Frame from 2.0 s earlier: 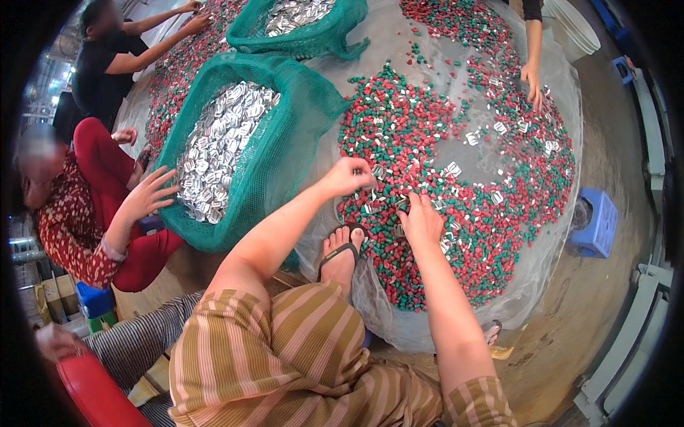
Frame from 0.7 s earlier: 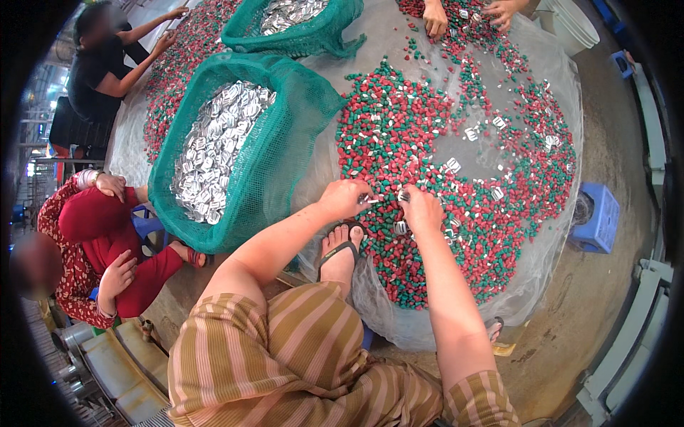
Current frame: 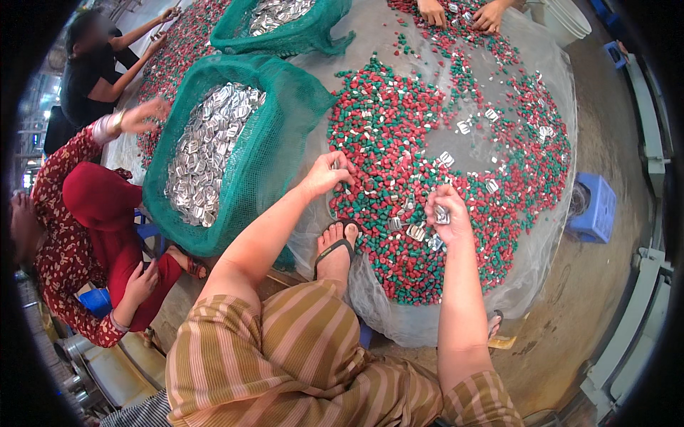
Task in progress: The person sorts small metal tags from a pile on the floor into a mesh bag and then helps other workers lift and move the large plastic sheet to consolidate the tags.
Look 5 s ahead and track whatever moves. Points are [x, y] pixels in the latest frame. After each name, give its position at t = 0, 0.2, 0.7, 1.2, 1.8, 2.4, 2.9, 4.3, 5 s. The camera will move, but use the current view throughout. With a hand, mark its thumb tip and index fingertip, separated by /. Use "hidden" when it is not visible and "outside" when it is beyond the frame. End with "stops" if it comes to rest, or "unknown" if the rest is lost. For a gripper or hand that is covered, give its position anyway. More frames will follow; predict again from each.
green mesh-lined basket of metal tags: [281, 18] [281, 18] [281, 18] [281, 18] [281, 18] [281, 18] [271, 7] [257, 53] [259, 58]
handful of silver metal tags: [441, 213] [407, 205] [428, 195] [415, 193] [441, 225] [412, 205] [440, 228] [435, 247] [395, 212]
small bunch of silver metal tags: [337, 165] [347, 175] [358, 180] [355, 173] [380, 207] [362, 183] hidden hidden hidden
left hand: [348, 174]/[346, 170] [352, 182]/[356, 172] [362, 194]/[364, 181] [366, 186]/[361, 180] [380, 221]/[382, 213] [377, 191]/[382, 186] [286, 12]/[267, 18] [251, 130]/[238, 112] [400, 178]/[418, 203]
right hand: [435, 199]/[435, 197] [404, 208]/[410, 203] [438, 189]/[436, 188] [412, 195]/[422, 189] [429, 208]/[430, 208] [424, 195]/[423, 196] [449, 215]/[448, 217] [447, 231]/[444, 232] [378, 210]/[401, 188]

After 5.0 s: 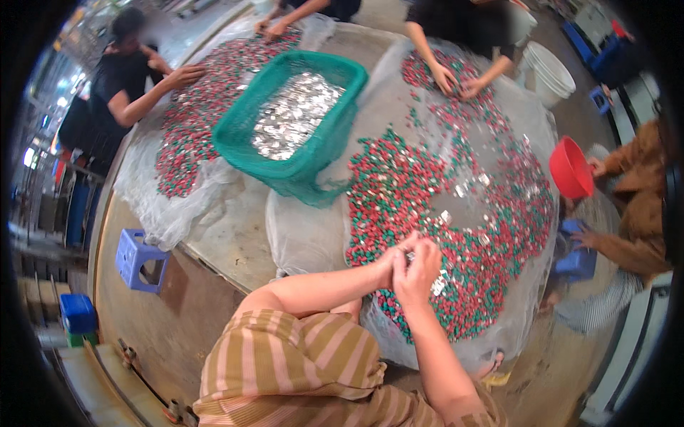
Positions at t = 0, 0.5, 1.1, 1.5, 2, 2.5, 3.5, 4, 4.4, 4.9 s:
handful of silver metal tags: [410, 257] [301, 149] hidden hidden hidden hidden hidden hidden hidden hidden
bunch of silver metal tags: hidden hidden hidden hidden hidden hidden hidden [414, 242] [426, 233] [421, 237]
left hand: [415, 230]/[428, 251] [290, 141]/[314, 140] [416, 288]/[420, 280] [437, 233]/[437, 226] [442, 227]/[444, 221] [427, 215]/[430, 212] [426, 225]/[424, 216] [411, 249]/[417, 241] [425, 236]/[428, 226] [418, 266]/[430, 255]
right hand: [398, 254]/[417, 238] [448, 270]/[454, 269] [435, 281]/[442, 283] [487, 260]/[489, 256] [482, 249]/[485, 252] [444, 268]/[447, 264] [455, 252]/[456, 250] [446, 248]/[447, 249] [453, 258]/[452, 255] [456, 255]/[456, 257]

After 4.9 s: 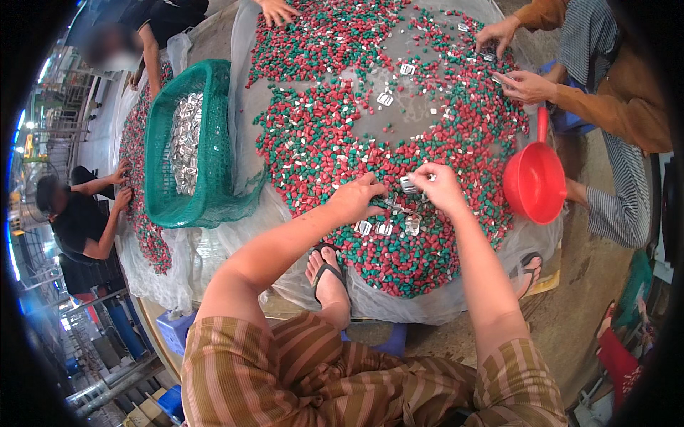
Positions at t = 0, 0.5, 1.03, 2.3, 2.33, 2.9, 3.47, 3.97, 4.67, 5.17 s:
handful of silver metal tags: [411, 184] [392, 197] [437, 191] [425, 195] [427, 195] [436, 195] [431, 190] [392, 183] [184, 134] hidden
bunch of silver metal tags: [356, 183] [359, 187] [351, 195] hidden hidden [384, 219] [381, 194] hidden hidden hidden
left hand: [377, 212]/[384, 193] [363, 199]/[372, 182] [356, 203]/[352, 190] [371, 241]/[376, 227] [370, 240]/[376, 227] [378, 237]/[384, 224] [383, 178]/[391, 181] [394, 170]/[408, 167] [167, 129]/[177, 121] [337, 161]/[342, 151]
right hand: [412, 179]/[414, 179] [399, 203]/[396, 195] [428, 175]/[433, 175] [421, 191]/[419, 181] [422, 190]/[417, 180] [434, 176]/[429, 176] [425, 169]/[423, 175] [388, 181]/[389, 170] [417, 194]/[419, 190] [417, 200]/[414, 189]

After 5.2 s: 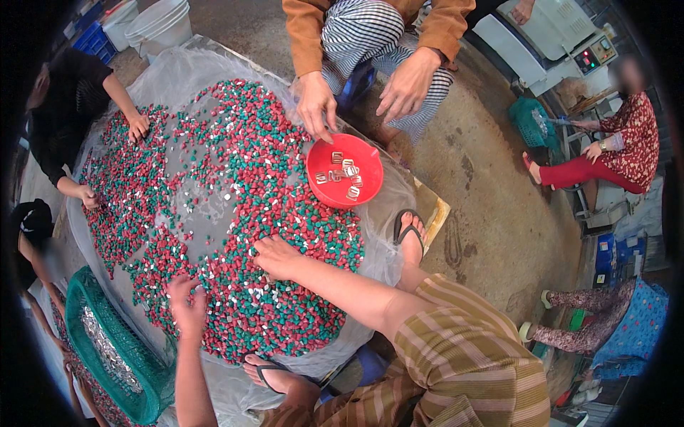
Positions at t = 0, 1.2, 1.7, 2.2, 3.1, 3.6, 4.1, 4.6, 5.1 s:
few silver metal tags: hidden [276, 282] [276, 244] [277, 255] [242, 295] [192, 291] hidden hidden hidden
left hand: [194, 294]/[190, 285] [259, 306]/[252, 302] [288, 295]/[275, 282] [209, 295]/[207, 287] [245, 306]/[233, 286] [194, 298]/[189, 293] [160, 280]/[146, 273] [223, 220]/[224, 198] [208, 210]/[207, 193]
right hand: [270, 270]/[263, 264] [282, 285]/[276, 277] [267, 243]/[275, 244] [270, 250]/[271, 253] [227, 272]/[230, 280] [228, 263]/[230, 268] [300, 285]/[295, 272] [391, 244]/[386, 241] [392, 246]/[387, 244]

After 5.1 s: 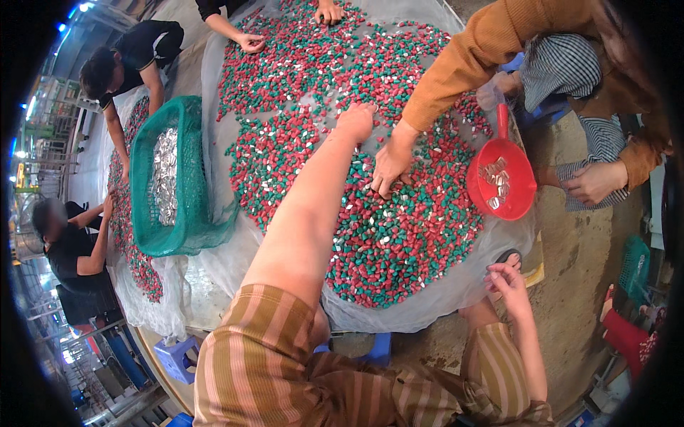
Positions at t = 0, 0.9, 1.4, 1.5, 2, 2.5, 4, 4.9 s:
left hand: [362, 124]/[370, 110] [329, 130]/[324, 126] [343, 250]/[359, 239] [373, 294]/[396, 286] [337, 213]/[356, 205] [305, 164]/[320, 145] [327, 232]/[335, 216] [316, 239]/[341, 232]

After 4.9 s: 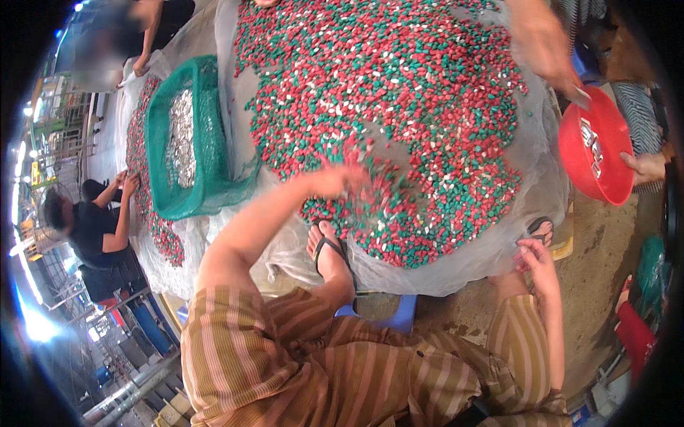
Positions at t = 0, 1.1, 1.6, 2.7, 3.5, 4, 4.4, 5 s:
large translucent white sheet: [385, 112] [385, 112] [385, 112] [385, 112] [373, 124] [352, 101] [350, 85] [372, 97]
left hand: [345, 192]/[371, 185] [327, 182]/[340, 173] [336, 200]/[336, 192] [339, 238]/[336, 232] [291, 272]/[297, 238] [294, 226]/[300, 221] [294, 214]/[302, 209] [285, 224]/[293, 217]
right hand: [524, 249]/[520, 245] [524, 247]/[519, 243] [524, 247]/[520, 243] [513, 257]/[522, 233] [510, 246]/[508, 234] [541, 134]/[535, 118] [566, 43]/[564, 41] [483, 190]/[500, 204]

